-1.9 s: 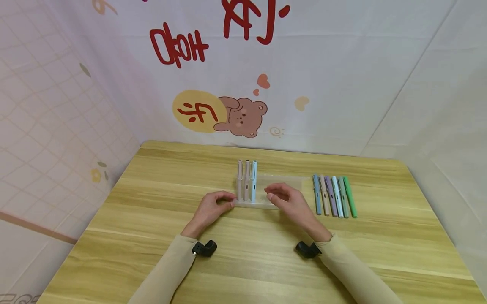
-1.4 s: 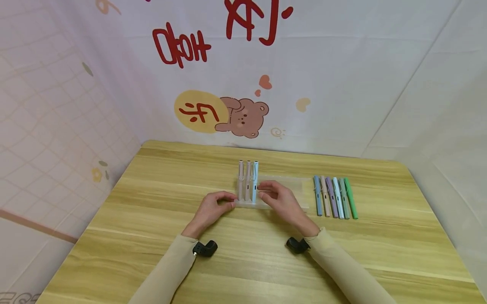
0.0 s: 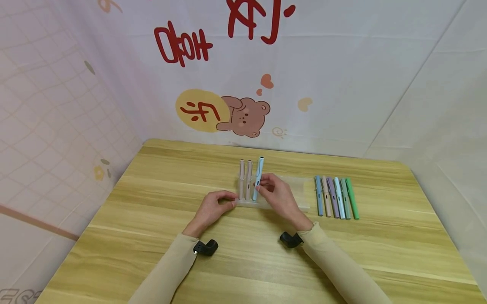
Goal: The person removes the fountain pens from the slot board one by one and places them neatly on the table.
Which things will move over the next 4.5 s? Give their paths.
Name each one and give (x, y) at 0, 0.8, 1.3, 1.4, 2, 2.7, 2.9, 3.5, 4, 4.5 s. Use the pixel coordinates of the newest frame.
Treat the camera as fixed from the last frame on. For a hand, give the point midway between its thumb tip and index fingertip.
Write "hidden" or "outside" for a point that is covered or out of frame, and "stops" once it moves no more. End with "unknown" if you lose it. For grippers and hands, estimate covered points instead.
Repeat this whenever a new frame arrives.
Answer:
light blue fountain pen: (258, 178) (271, 173) (280, 176) (282, 177) (302, 179) (320, 181) (327, 182) (348, 183) (361, 185) (367, 188)
right hand: (257, 184) (268, 180) (279, 183) (280, 184) (300, 187) (320, 189) (326, 189) (348, 190) (360, 192) (368, 193)

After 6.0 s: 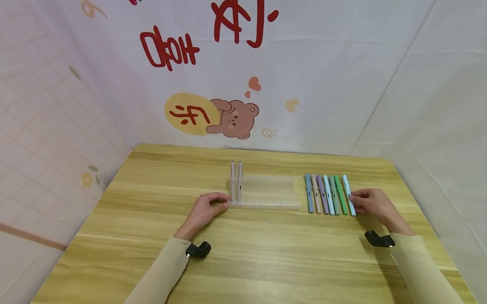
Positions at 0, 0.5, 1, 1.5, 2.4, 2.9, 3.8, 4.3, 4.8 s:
light blue fountain pen: (349, 195) (348, 194) (348, 193) (349, 194) (336, 191) stops
right hand: (353, 199) (352, 199) (351, 199) (352, 199) (358, 190) (339, 185) (274, 192) (254, 192) (244, 189)

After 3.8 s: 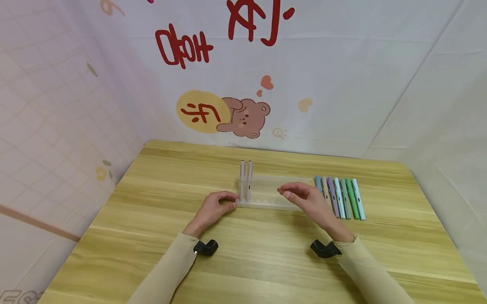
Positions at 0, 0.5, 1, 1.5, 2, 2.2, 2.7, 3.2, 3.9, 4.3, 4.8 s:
pale pink fountain pen: (250, 181) (250, 181) (250, 181) (250, 181) (249, 181) (250, 179) (261, 174) (280, 175) (312, 177) (326, 179) (345, 182)
right hand: (284, 192) (264, 192) (254, 188) (248, 188) (248, 189) (249, 186) (260, 181) (279, 183) (312, 186) (327, 189) (345, 193)

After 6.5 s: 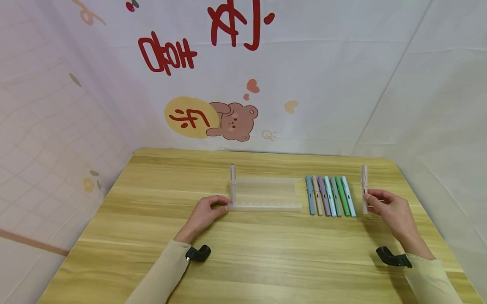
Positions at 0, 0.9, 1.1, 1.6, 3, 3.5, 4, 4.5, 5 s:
pale pink fountain pen: (365, 189) (357, 195) (355, 196) (355, 196) (346, 193) stops
right hand: (368, 195) (361, 199) (360, 200) (358, 200) (363, 194) (334, 189) (296, 193) (266, 197) (245, 198)

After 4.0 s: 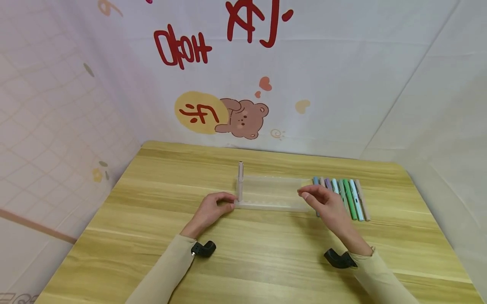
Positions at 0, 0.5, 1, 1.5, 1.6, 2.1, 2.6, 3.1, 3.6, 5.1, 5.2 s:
pale pink fountain pen: (240, 182) (240, 182) (240, 182) (240, 182) (240, 182) (240, 181) (241, 180) (242, 178) (244, 176) (268, 174) (271, 174)
right hand: (303, 194) (273, 196) (252, 196) (244, 191) (243, 190) (239, 190) (240, 188) (240, 185) (241, 182) (265, 183) (268, 183)

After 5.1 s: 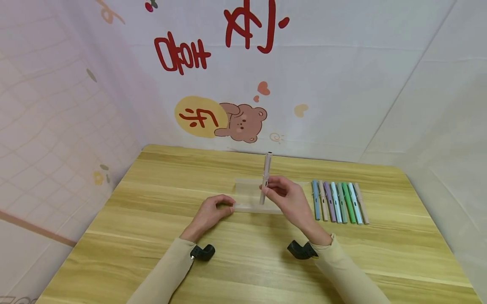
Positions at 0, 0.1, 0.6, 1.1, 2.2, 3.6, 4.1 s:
pale pink fountain pen: (266, 177) (268, 177) (283, 180) (299, 182) (343, 191) (374, 197) (372, 201)
right hand: (263, 186) (265, 187) (281, 190) (298, 192) (343, 200) (377, 202) (376, 205)

